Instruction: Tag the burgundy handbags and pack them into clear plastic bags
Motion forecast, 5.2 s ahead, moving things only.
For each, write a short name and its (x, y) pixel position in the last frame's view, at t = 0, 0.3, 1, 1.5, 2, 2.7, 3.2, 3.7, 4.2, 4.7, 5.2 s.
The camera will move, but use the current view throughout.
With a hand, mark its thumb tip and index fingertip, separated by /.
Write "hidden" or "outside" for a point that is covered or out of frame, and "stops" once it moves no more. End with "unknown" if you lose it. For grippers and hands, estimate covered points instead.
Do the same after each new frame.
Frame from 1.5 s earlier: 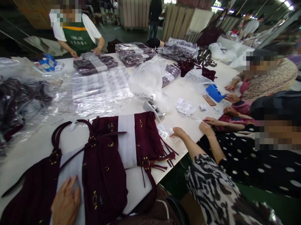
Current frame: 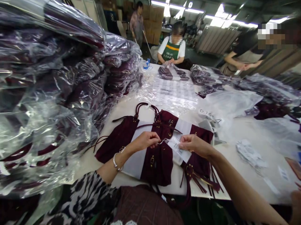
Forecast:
burgundy handbag with white band: (140, 150) (140, 150) (140, 150) (140, 150) (139, 153) (139, 150) (138, 145) stops
white barcode hang tag: (175, 145) (160, 147) (144, 142) (142, 139) (140, 134) (148, 131) (140, 130) (136, 125) (132, 112) (134, 116) (130, 112)
left hand: (159, 141)/(160, 143) (137, 138)/(135, 140) (138, 127)/(136, 131) (136, 121)/(136, 126) (132, 120)/(134, 118) (134, 117)/(137, 117) (133, 115)/(134, 115) (130, 111)/(130, 112) (128, 108)/(128, 109) (131, 111)/(133, 110) (130, 112)/(127, 110)
right hand: (178, 146)/(184, 147) (160, 146)/(166, 145) (145, 138)/(146, 133) (137, 126)/(140, 129) (135, 117)/(137, 120) (136, 122)/(135, 121) (133, 120)/(132, 120) (134, 120)/(136, 118) (132, 112)/(132, 111) (132, 115)/(133, 117) (130, 110)/(130, 112)

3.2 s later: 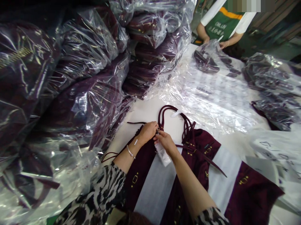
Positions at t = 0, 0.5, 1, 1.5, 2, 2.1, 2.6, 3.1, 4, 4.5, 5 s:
burgundy handbag with white band: (159, 178) (158, 177) (158, 177) (158, 177) (158, 177) (158, 177) (160, 175) (168, 199) (160, 197) (154, 183) (150, 172)
burgundy handbag with white band: (228, 181) (228, 181) (228, 181) (228, 181) (228, 181) (228, 181) (228, 181) (228, 181) (228, 181) (214, 176) (251, 169)
white barcode hang tag: (163, 154) (160, 146) (159, 126) (159, 130) (154, 123) (154, 124) (191, 210) stops
left hand: (157, 127)/(159, 129) (155, 125)/(154, 125) (153, 121)/(152, 119) (158, 128)/(160, 127) (155, 127)/(150, 120) (153, 125)/(151, 124) (132, 167)/(134, 156) (129, 207)/(127, 206) (160, 142)/(159, 136) unknown
right hand: (155, 136)/(154, 133) (159, 139)/(161, 133) (161, 132)/(159, 126) (156, 130)/(156, 133) (156, 125)/(155, 125) (156, 126)/(155, 124) (179, 142)/(178, 135) (182, 164)/(188, 155) outside outside outside

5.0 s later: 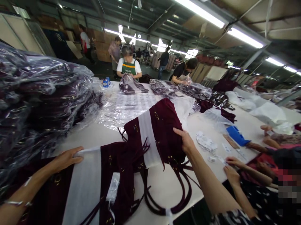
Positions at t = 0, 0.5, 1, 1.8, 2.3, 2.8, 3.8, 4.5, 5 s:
burgundy handbag with white band: (85, 187) (95, 187) (94, 184) (102, 189) (88, 197) (85, 199) (99, 186) (105, 185) (102, 204)
burgundy handbag with white band: (153, 134) (159, 127) stops
left hand: (82, 156)/(84, 152) (93, 153)/(93, 144) (56, 202)/(53, 199) (90, 191)/(90, 182) (70, 185)/(80, 180) (53, 197)/(54, 191) (66, 200)/(70, 201) (66, 217)/(63, 221) outside
right hand: (173, 130)/(172, 127) (172, 124)/(174, 119) (127, 172)/(130, 171) (81, 175)/(91, 163) (74, 178)/(82, 174) (60, 185)/(70, 177) (53, 178)/(66, 173) (56, 170)/(68, 170) (53, 175)/(61, 173)

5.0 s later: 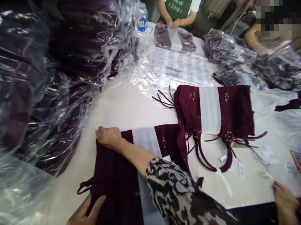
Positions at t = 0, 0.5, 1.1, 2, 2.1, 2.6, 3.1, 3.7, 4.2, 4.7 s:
burgundy handbag with white band: (143, 178) (143, 178) (141, 179) (129, 179) (129, 177) (134, 178) (135, 169) (135, 166) (132, 173) (137, 171)
right hand: (95, 132)/(100, 130) (158, 147)/(155, 144) (186, 169)/(183, 165) (163, 173)/(161, 173) (167, 171)/(164, 172) (164, 146)/(162, 145) (175, 144)/(176, 143) (189, 166)/(186, 161) (179, 176)/(179, 178) (185, 184)/(180, 179)

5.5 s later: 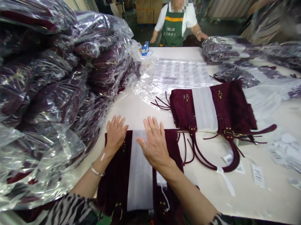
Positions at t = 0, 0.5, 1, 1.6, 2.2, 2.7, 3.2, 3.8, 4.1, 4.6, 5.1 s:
burgundy handbag with white band: (140, 170) (139, 160) (141, 151) (143, 161) stops
clear plastic bag: (150, 94) (150, 94) (150, 94) (147, 91) (144, 101) (135, 101) (147, 106) (161, 112) (168, 110) (166, 104) (160, 111)
left hand: (127, 127)/(126, 120) (118, 133)/(120, 133) unknown
right hand: (143, 136)/(149, 120) (159, 128)/(161, 131) (163, 130)/(166, 135) (165, 129)/(165, 122) (175, 120)/(177, 116) (176, 108)/(176, 103) (143, 99)/(150, 89) (193, 103)/(194, 105) (197, 115)/(201, 112) (175, 114)/(173, 113) (153, 123)/(160, 126)

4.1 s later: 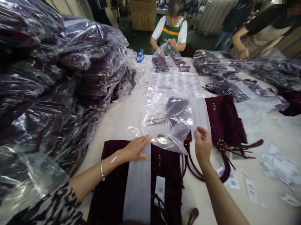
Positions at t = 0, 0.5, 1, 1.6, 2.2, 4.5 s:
clear plastic bag: (165, 124) (161, 119) (153, 130) (142, 134) (144, 165) (135, 122)
left hand: (148, 158)/(153, 138) (146, 121)/(148, 118) (153, 140)/(155, 139) (120, 146)/(117, 151) (115, 125)/(113, 129) (98, 127)/(99, 126)
right hand: (195, 133)/(198, 129) (173, 132)/(171, 130) (151, 145)/(158, 148) (178, 124)/(179, 127) (191, 161)/(203, 149) (178, 131)/(179, 129)

